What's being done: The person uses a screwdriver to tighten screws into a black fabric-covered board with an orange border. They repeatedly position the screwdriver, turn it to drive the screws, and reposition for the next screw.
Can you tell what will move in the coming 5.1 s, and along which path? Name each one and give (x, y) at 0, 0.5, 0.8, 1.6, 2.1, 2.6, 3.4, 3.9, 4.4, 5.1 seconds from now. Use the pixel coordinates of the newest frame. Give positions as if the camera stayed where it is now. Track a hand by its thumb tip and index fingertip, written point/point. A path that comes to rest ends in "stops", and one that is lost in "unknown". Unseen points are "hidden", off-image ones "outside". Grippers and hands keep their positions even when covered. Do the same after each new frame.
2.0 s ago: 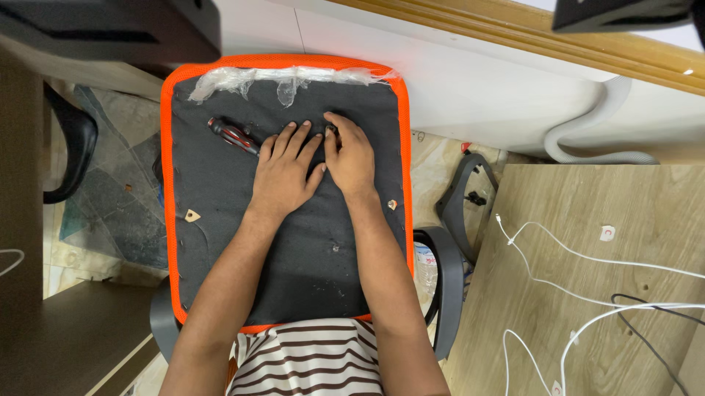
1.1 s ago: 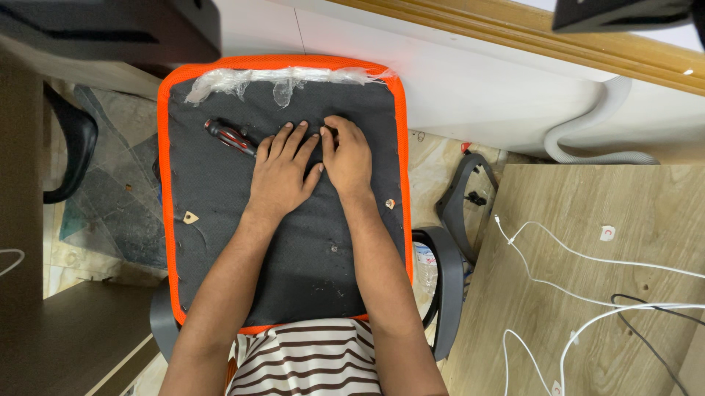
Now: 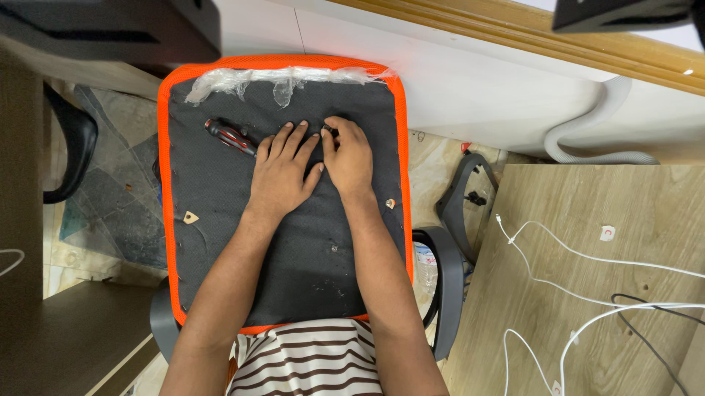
red and black screwdriver: (240, 141) (240, 141) (240, 141) (240, 141) (240, 141) (240, 141) (232, 136) (250, 131) (340, 112) (328, 110)
left hand: (320, 166)/(313, 136) (321, 166)/(313, 136) (321, 166)/(313, 136) (320, 166)/(313, 136) (320, 166)/(313, 136) (320, 166)/(313, 136) (267, 144)/(264, 120) (256, 137)/(243, 116) (326, 169)/(321, 136) (324, 168)/(314, 134)
right hand: (325, 132)/(329, 121) (327, 131)/(327, 121) (327, 132)/(325, 122) (326, 131)/(330, 120) (328, 132)/(326, 119) (328, 134)/(330, 122) (291, 171)/(288, 147) (272, 162)/(282, 172) (325, 129)/(326, 126) (316, 121)/(313, 113)

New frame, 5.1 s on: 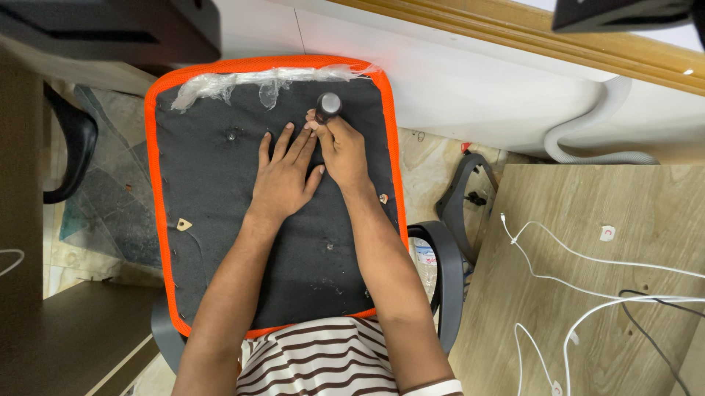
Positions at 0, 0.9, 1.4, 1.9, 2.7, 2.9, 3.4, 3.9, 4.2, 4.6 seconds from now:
red and black screwdriver: (326, 110) (308, 89) (302, 99) (307, 90) (322, 99) (324, 95) (303, 98) (320, 97) (326, 93) (307, 94)

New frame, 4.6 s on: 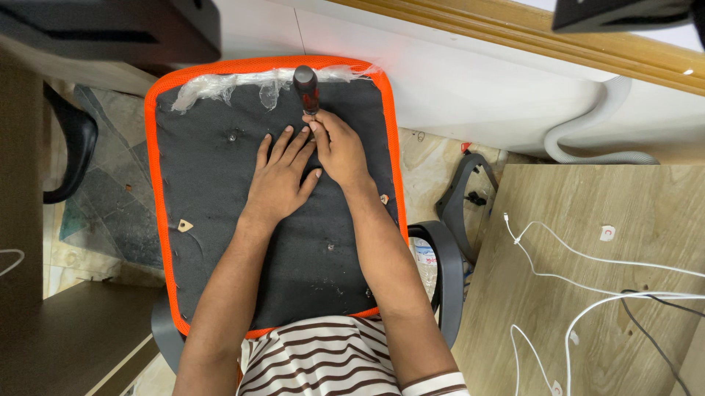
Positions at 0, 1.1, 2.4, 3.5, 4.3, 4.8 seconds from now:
red and black screwdriver: (308, 95) (326, 96) (323, 100) (330, 114) (331, 128) (331, 117)

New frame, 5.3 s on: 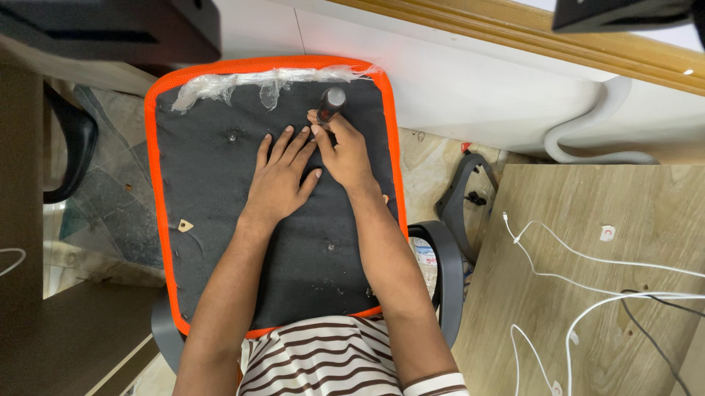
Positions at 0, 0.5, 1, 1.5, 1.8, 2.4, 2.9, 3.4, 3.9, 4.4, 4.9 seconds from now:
red and black screwdriver: (329, 107) (336, 100) (332, 108) (328, 117) (348, 98) (346, 105) (343, 106) (333, 112) (336, 106) (334, 106) (343, 105)
right hand: (314, 125)/(310, 112) (319, 123)/(319, 119) (316, 127)/(313, 116) (313, 127)/(311, 117) (324, 123)/(325, 112) (321, 124)/(317, 117) (318, 124)/(315, 108) (315, 127)/(312, 117) (315, 125)/(313, 111) (313, 128)/(313, 111) (321, 125)/(318, 109)

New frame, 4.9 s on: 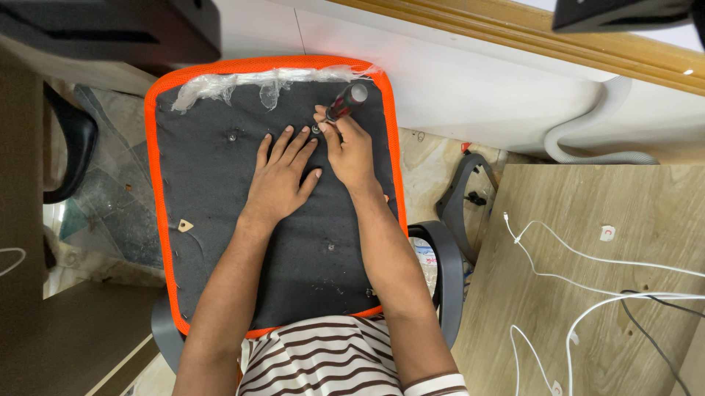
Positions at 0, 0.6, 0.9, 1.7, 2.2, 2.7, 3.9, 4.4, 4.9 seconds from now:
red and black screwdriver: (344, 105) (351, 106) (348, 112) (339, 123) (354, 122) (341, 118) (339, 130) (345, 133) (346, 116)
right hand: (322, 124)/(319, 109) (323, 124)/(322, 106) (318, 126)/(320, 112) (320, 128)/(312, 107) (323, 123)/(318, 105) (310, 129)/(309, 124) (317, 126)/(312, 120) stops

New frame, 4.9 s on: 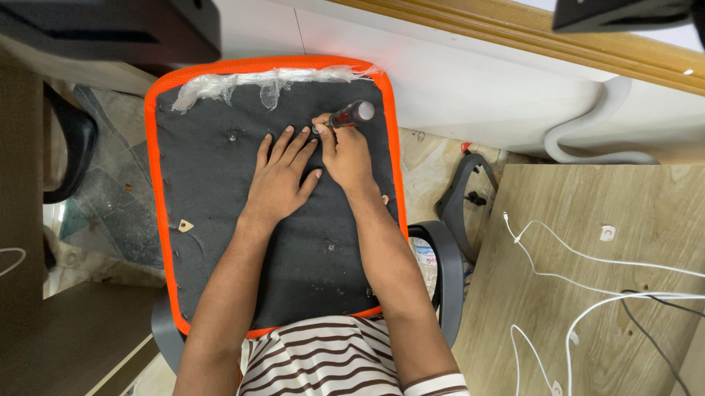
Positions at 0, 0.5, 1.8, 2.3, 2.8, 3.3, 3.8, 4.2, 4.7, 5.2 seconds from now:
red and black screwdriver: (346, 117) (354, 112) (354, 145) (345, 148) (351, 126) (350, 127) (345, 141) (354, 141) (345, 165) (347, 75)
right hand: (320, 125)/(316, 122) (319, 124)/(318, 118) (312, 128)/(321, 127) (311, 128)/(317, 125) (310, 124)/(322, 128) (309, 125)/(318, 126) (313, 129)/(317, 125) (313, 127)/(322, 128) (313, 133)/(314, 128) (325, 120)/(330, 126)

